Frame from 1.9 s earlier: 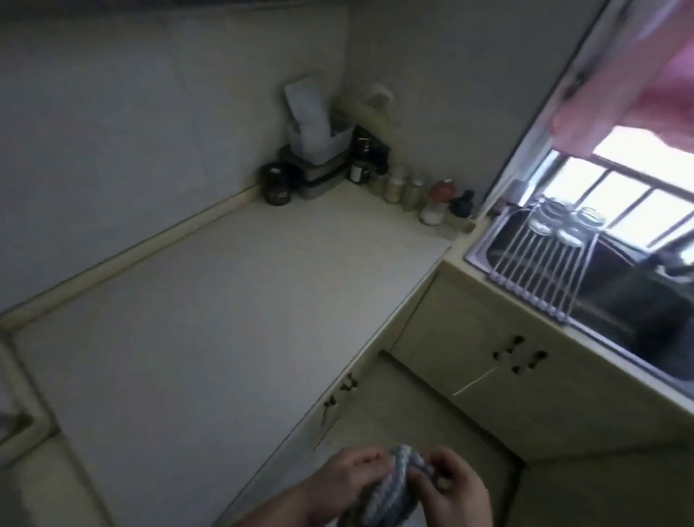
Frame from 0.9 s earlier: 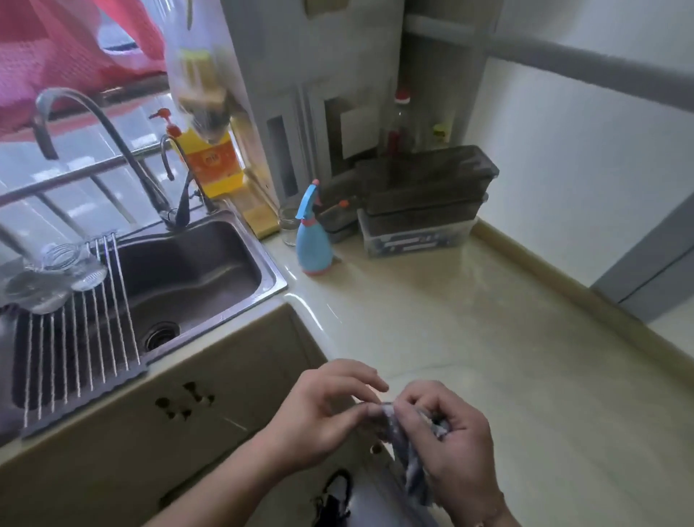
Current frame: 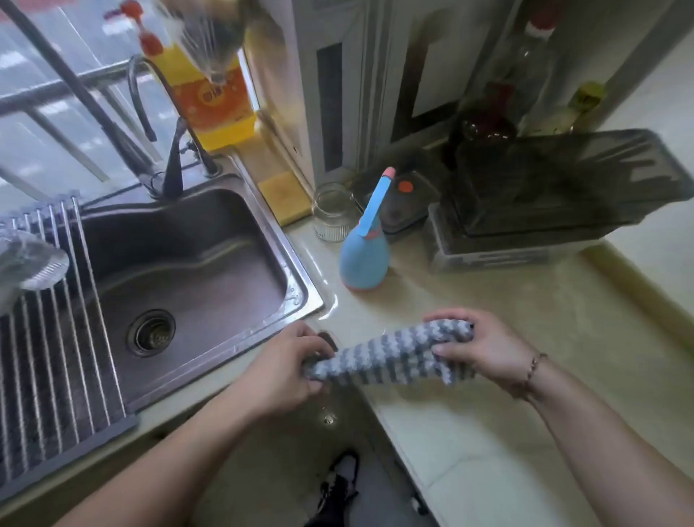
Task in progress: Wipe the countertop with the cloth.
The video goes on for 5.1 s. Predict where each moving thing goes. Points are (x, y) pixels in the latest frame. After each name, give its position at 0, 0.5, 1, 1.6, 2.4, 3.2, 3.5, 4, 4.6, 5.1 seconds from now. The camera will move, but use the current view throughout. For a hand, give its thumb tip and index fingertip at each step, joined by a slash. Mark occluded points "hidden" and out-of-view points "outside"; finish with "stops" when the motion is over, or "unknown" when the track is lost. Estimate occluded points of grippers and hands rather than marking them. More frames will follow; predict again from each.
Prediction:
grey and white striped cloth: (390, 356) (376, 311) (397, 326) (419, 348) (449, 392) (549, 518) outside outside outside outside
left hand: (328, 383)/(336, 355) (325, 344)/(330, 336) (339, 363)/(350, 346) (357, 392)/(365, 379) (385, 441)/(397, 431) outside outside outside outside outside
right hand: (427, 358)/(423, 325) (433, 312)/(419, 296) (460, 318)/(436, 310) (476, 353)/(465, 339) (521, 379)/(491, 363) (623, 487)/(588, 462) (646, 515)/(610, 487) outside outside outside

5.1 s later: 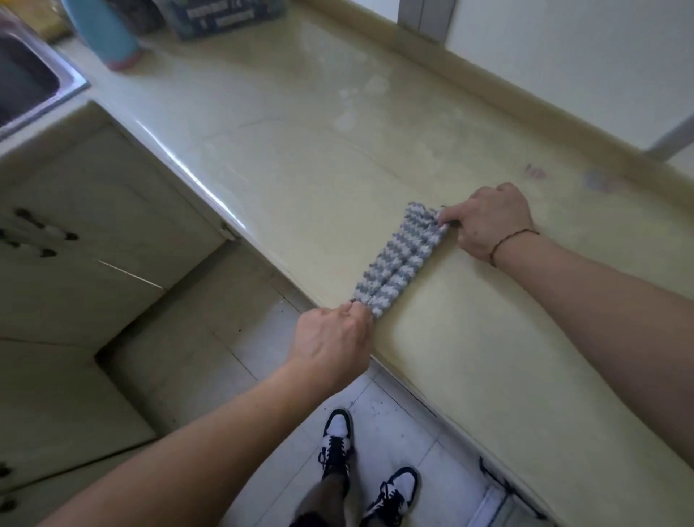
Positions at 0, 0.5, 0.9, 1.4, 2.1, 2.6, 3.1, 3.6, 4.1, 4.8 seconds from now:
grey and white striped cloth: (399, 261) (427, 280) (442, 300) (476, 330) (499, 381) (452, 360) (186, 158) outside outside outside
left hand: (369, 308)/(362, 319) (393, 341)/(387, 358) (427, 372)/(420, 376) (477, 398)/(467, 395) (490, 395)/(491, 391) (393, 351)/(401, 353) (156, 169)/(200, 198) outside outside outside
right hand: (457, 214)/(437, 212) (479, 232)/(458, 233) (497, 251)/(473, 248) (546, 323)/(554, 326) (522, 428)/(542, 423) (447, 351)/(470, 377) (183, 150)/(208, 168) outside outside outside

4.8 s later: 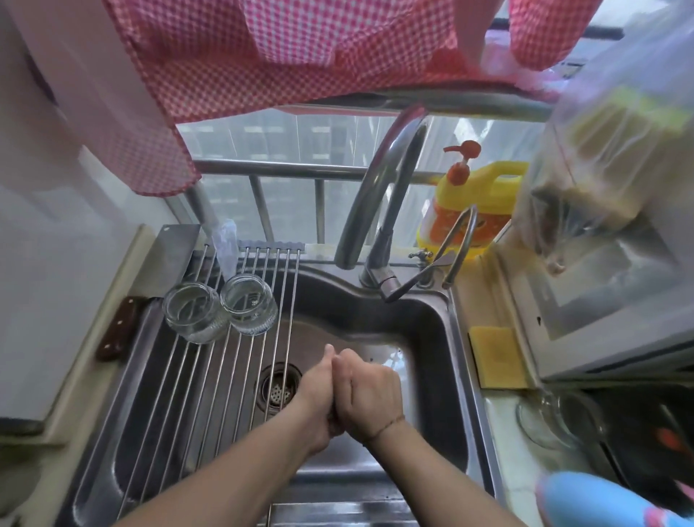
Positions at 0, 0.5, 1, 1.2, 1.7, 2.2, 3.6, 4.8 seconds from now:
grey and white striped cloth: (342, 402) (342, 379) (351, 397) (351, 369) (345, 377) (361, 395) hidden hidden
left hand: (332, 341)/(358, 377) (356, 370)/(343, 372) (356, 394)/(354, 416) (353, 328)/(354, 363) (351, 331)/(327, 359) (360, 376)/(350, 391) unknown
right hand: (335, 358)/(341, 374) (345, 369)/(354, 385) (345, 416)/(344, 359) (345, 332)/(365, 347) (344, 337)/(353, 387) (368, 395)/(389, 376) unknown

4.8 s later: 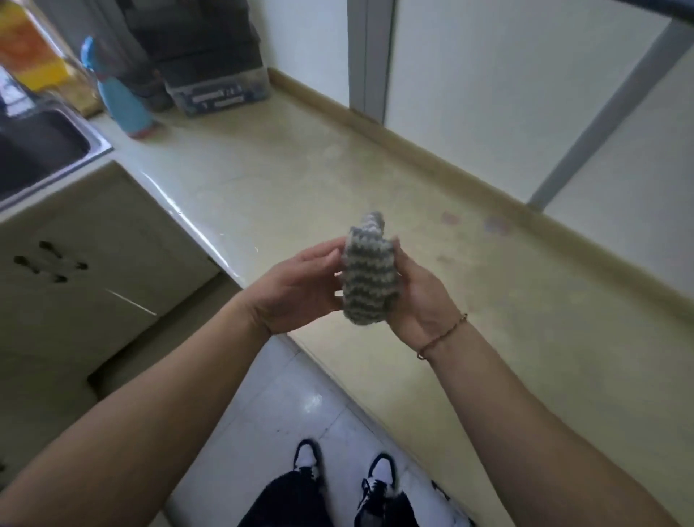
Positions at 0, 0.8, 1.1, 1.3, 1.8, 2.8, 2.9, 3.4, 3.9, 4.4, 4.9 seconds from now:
grey and white striped cloth: (369, 274) (306, 283) (287, 302) (228, 259) (180, 182) (207, 198) (222, 211) (292, 277) (321, 311) (385, 362) (454, 417)
left hand: (353, 257)/(378, 248) (262, 291)/(254, 263) (226, 297)/(229, 288) (177, 246)/(178, 252) (157, 208)/(157, 212) (187, 211)/(191, 225) (201, 227)/(206, 235) (270, 299)/(276, 301) (305, 334)/(310, 341) (370, 396)/(367, 408) (438, 458)/(428, 473)
right hand: (389, 237)/(348, 245) (352, 267)/(343, 224) (319, 286)/(309, 279) (268, 211)/(270, 213) (234, 177)/(230, 176) (240, 192)/(226, 190) (253, 207)/(239, 204) (325, 272)/(309, 268) (350, 290)/(337, 295) (413, 338)/(398, 343) (489, 398)/(467, 397)

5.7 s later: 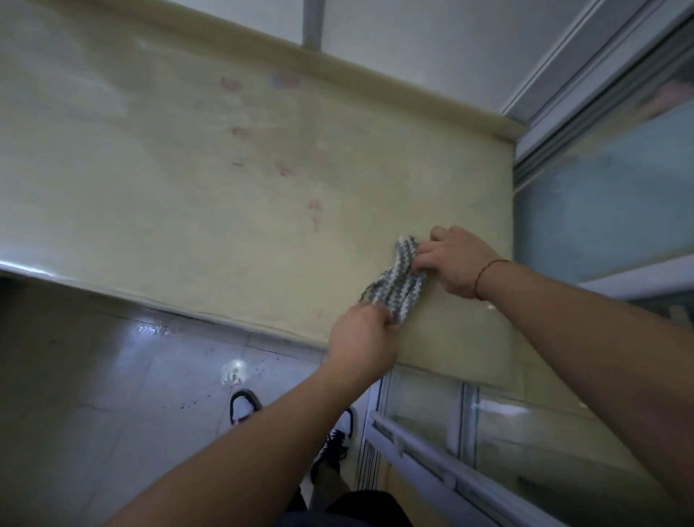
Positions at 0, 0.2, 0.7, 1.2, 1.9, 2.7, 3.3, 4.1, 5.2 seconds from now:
grey and white striped cloth: (398, 285) (420, 288) (448, 297) (459, 307) (467, 334) (424, 313) (315, 270) (40, 202) outside
left hand: (390, 323)/(380, 335) (405, 322)/(402, 323) (416, 329)/(419, 319) (418, 329)/(428, 322) (428, 328)/(435, 320) (434, 321)/(425, 297) (302, 278)/(300, 265) (8, 199)/(32, 191) outside
right hand: (442, 278)/(422, 277) (458, 278)/(441, 280) (496, 304)/(474, 297) (511, 320)/(491, 311) (482, 362)/(488, 363) (423, 357)/(407, 350) (305, 302)/(308, 298) (13, 220)/(24, 205) outside

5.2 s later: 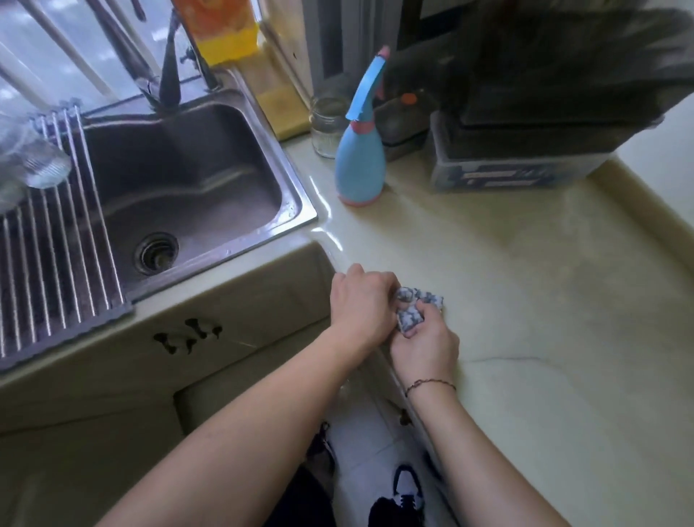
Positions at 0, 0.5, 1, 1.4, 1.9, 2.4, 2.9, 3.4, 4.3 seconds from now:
grey and white striped cloth: (413, 308) (288, 190) (232, 186) (191, 184) (142, 180) (117, 145) (125, 152) (133, 159) (232, 211)
left hand: (396, 290)/(395, 286) (306, 200)/(309, 198) (183, 216)/(166, 199) (159, 207)/(146, 178) (138, 192)/(151, 180) (108, 113)/(123, 158) (99, 108)/(102, 155) (113, 118)/(111, 154) (221, 171)/(231, 180)
right hand: (400, 321)/(412, 299) (279, 244)/(293, 199) (180, 204)/(157, 171) (143, 215)/(142, 211) (117, 193)/(130, 195) (101, 139)/(124, 131) (126, 128)/(121, 159) (124, 141)/(128, 153) (250, 227)/(282, 234)

